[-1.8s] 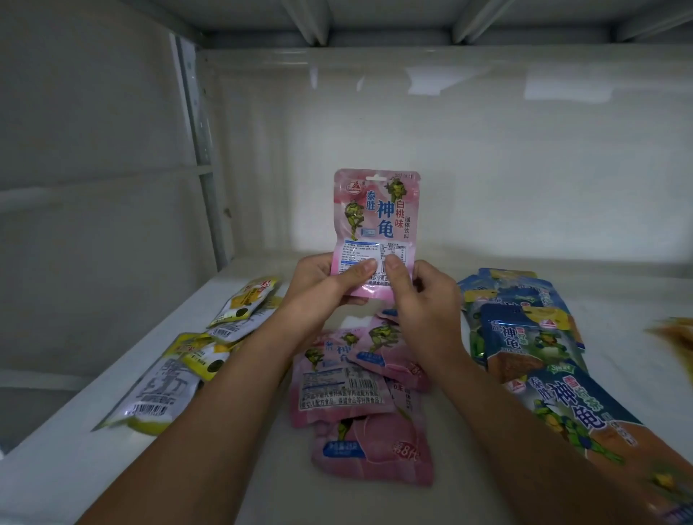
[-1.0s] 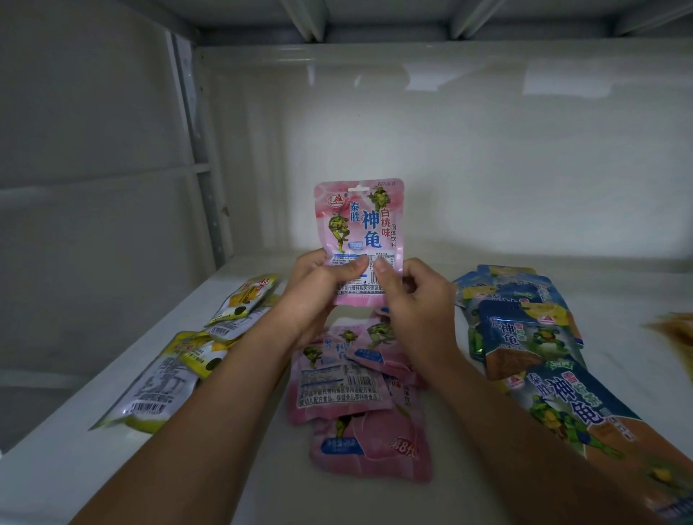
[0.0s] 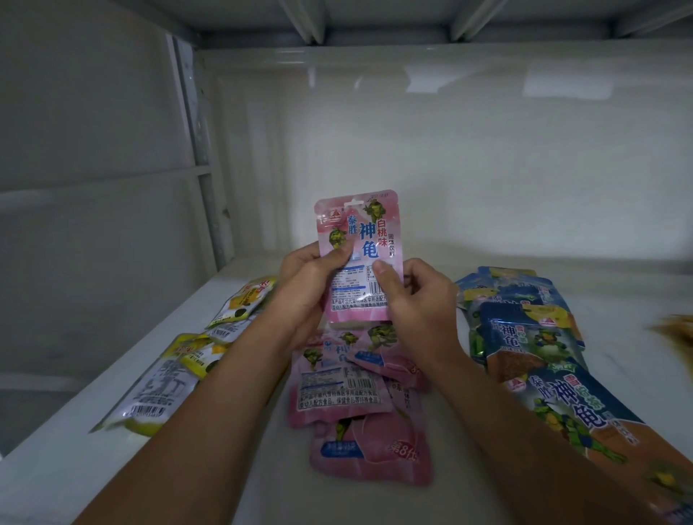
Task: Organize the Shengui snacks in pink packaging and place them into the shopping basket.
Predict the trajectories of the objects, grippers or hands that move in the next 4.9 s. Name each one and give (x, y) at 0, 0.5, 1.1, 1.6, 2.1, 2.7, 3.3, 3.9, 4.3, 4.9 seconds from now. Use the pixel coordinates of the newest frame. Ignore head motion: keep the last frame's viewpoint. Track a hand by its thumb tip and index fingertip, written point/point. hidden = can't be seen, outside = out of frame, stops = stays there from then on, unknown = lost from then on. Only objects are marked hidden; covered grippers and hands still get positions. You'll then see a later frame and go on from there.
pink Shengui snack packet: (361, 257) (360, 272) (379, 288) (378, 289) (383, 295) (387, 275) (379, 265) (388, 251) (384, 241) (379, 238)
left hand: (355, 249)/(362, 250) (348, 244)/(354, 246) (364, 257)/(373, 251) (362, 257)/(374, 253) (369, 257)/(379, 255) (371, 262)/(377, 272) (382, 253)/(368, 286) (371, 262)/(374, 282) (364, 261)/(366, 285) (369, 268)/(374, 271)
right hand: (380, 265)/(396, 298) (374, 261)/(383, 285) (405, 262)/(400, 250) (405, 257)/(397, 257) (421, 248)/(414, 279) (419, 242)/(425, 290) (394, 258)/(412, 301) (398, 262)/(409, 306) (383, 265)/(378, 282) (379, 264)/(377, 275)

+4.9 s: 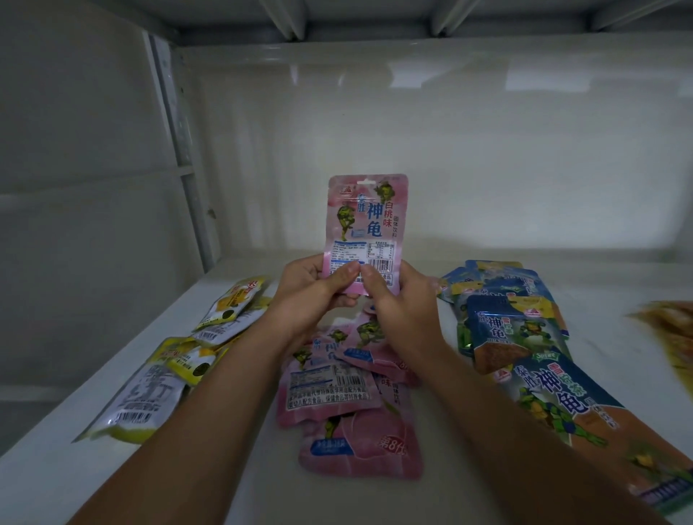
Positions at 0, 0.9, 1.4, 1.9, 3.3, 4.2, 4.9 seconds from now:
pink Shengui snack packet: (365, 235) (365, 242) (352, 238) (347, 277) (347, 282) hidden hidden
pink Shengui snack packet: (374, 344) (374, 344) (374, 344) (374, 344) (385, 345) (345, 281) (352, 270)
left hand: (356, 265)/(362, 268) (357, 268)/(363, 270) (350, 276)/(352, 263) (343, 297)/(323, 297) (367, 309)/(346, 325) (342, 262)/(349, 261) (347, 259)/(355, 261)
right hand: (365, 261)/(364, 272) (372, 271)/(371, 273) (379, 280)/(384, 268) (374, 313)/(373, 314) (403, 288)/(381, 296) (355, 274)/(348, 279) (369, 269)/(366, 298)

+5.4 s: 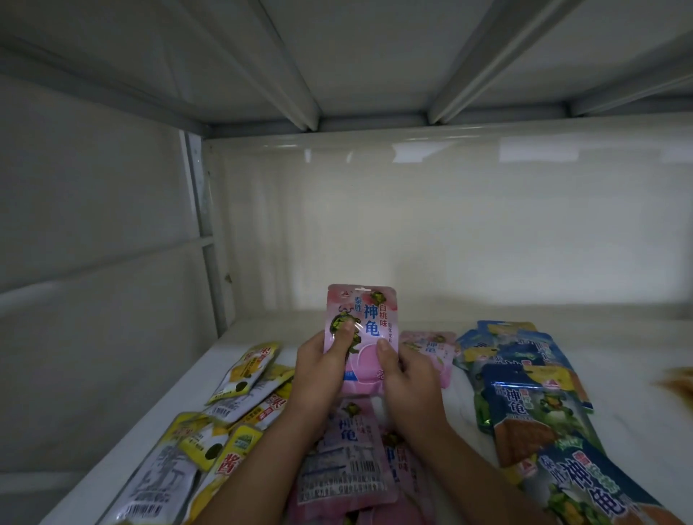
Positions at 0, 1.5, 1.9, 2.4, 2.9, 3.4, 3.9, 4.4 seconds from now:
pink Shengui snack packet: (361, 339) (367, 326) (369, 327) (374, 335) (374, 323) (379, 324) (367, 321) (371, 322)
left hand: (352, 323)/(365, 333) (359, 322)/(360, 352) (360, 322)/(361, 381) (367, 327)/(370, 379) (372, 328)/(362, 379) (378, 344)/(372, 382) (360, 330)/(371, 359) (362, 332)/(374, 346)
right hand: (380, 340)/(391, 375) (384, 335)/(364, 362) (386, 332)/(363, 351) (385, 341)/(368, 360) (386, 329)/(367, 346) (391, 332)/(377, 359) (381, 341)/(370, 361) (389, 333)/(374, 365)

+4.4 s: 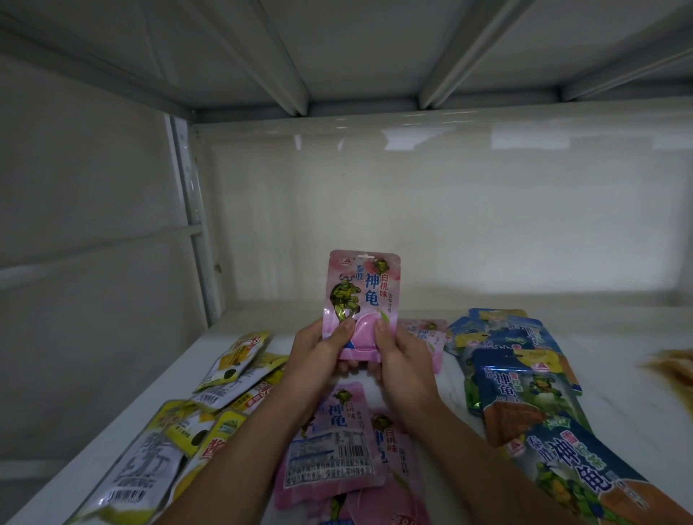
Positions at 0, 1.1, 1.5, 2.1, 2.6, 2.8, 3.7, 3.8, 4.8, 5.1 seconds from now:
pink Shengui snack packet: (361, 306) (366, 337) (355, 325) (354, 322) (351, 321) (365, 320) (360, 306) stops
left hand: (351, 317)/(364, 331) (347, 312)/(334, 306) (350, 295)/(374, 321) (341, 312)/(353, 321) (344, 311)/(348, 317) (360, 323)/(363, 325) (350, 314)/(347, 326) (351, 315)/(351, 331) (353, 334)/(357, 321) (347, 337)/(354, 325)
right hand: (379, 318)/(364, 350) (382, 313)/(373, 329) (377, 317)/(359, 311) (374, 322)/(386, 353) (357, 330)/(359, 351) (371, 319)/(372, 345) (365, 319)/(377, 351) (371, 319)/(379, 352) (373, 331)/(372, 325) (370, 332)/(373, 325)

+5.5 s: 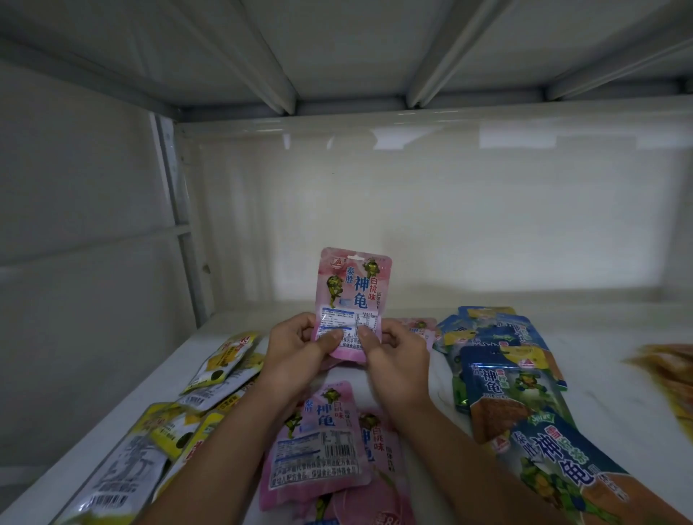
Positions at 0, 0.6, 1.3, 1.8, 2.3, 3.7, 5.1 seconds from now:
pink Shengui snack packet: (351, 304) (350, 317) (341, 327) (341, 332) (336, 342) (338, 368) (331, 372)
left hand: (338, 336)/(339, 331) (342, 334)/(342, 333) (336, 334)/(343, 338) (336, 324)/(343, 325) (331, 318)/(341, 323) (324, 312)/(340, 312) (312, 311)/(308, 321)
right hand: (362, 328)/(361, 337) (356, 331)/(349, 325) (353, 324)/(363, 351) (354, 315)/(350, 339) (355, 313)/(350, 344) (378, 315)/(367, 324) (372, 318)/(375, 324)

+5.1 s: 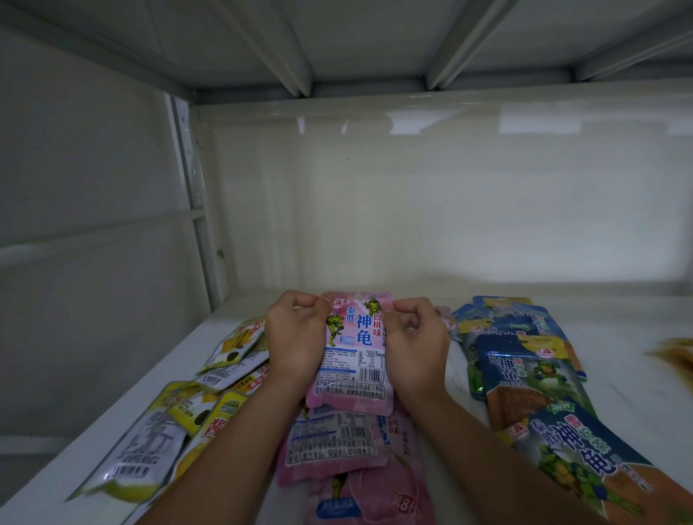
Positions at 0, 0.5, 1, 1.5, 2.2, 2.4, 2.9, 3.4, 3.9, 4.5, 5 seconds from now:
pink Shengui snack packet: (354, 351) (359, 334) (352, 313) (365, 320) (374, 321) (374, 309) (374, 309) (374, 309) (374, 309) hidden hidden
pink Shengui snack packet: (334, 432) (334, 432) (334, 432) (334, 432) (334, 432) (334, 431) (332, 425) (342, 377) (345, 340) (354, 308) (364, 299)
left hand: (328, 295)/(323, 306) (341, 305)/(344, 319) (344, 301)/(350, 311) (332, 336)/(323, 317) (349, 342)/(324, 369) (341, 336)/(324, 358) (335, 323)/(318, 357) (339, 300)/(334, 338) (330, 283)/(336, 303) (343, 293)/(354, 313) (354, 300)/(362, 326)
right hand: (388, 304)/(391, 309) (391, 297)/(389, 320) (365, 300)/(365, 331) (371, 324)/(395, 308) (382, 340)/(371, 331) (376, 338)/(365, 339) (348, 329)/(375, 365) (372, 313)/(393, 343) (356, 314)/(361, 349) (369, 303)/(370, 346) (375, 302)/(385, 337)

